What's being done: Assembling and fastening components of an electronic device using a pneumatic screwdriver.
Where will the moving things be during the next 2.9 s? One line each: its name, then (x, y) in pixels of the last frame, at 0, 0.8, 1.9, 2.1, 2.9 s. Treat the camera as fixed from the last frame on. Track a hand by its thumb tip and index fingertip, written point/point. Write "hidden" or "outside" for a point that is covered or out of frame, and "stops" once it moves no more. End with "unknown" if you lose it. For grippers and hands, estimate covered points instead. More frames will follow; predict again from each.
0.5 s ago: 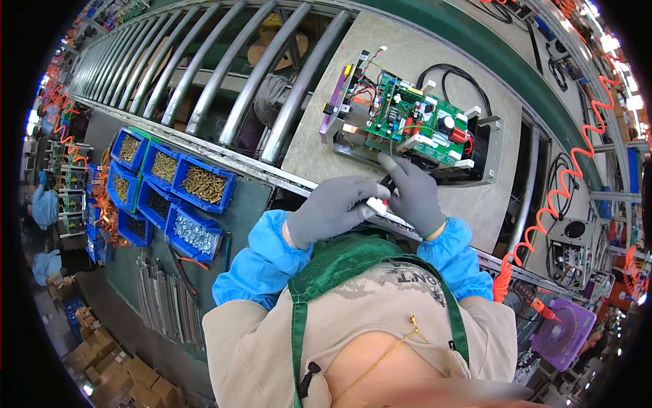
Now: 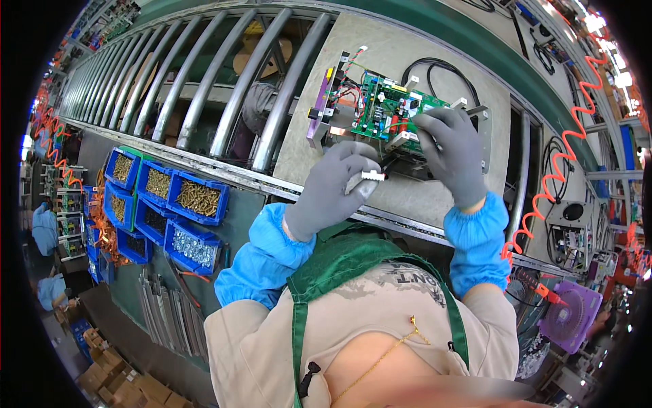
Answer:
white connector with wire harness: (373, 175) (378, 145) (372, 149) (373, 150) (363, 164)
left hand: (372, 183)/(376, 168) (378, 156)/(379, 137) (373, 155)/(373, 142) (370, 159)/(371, 144) (367, 174)/(368, 141)
right hand: (423, 135)/(419, 120) (409, 152)/(405, 128) (410, 149)/(399, 129) (411, 149)/(404, 126) (379, 171)/(373, 154)

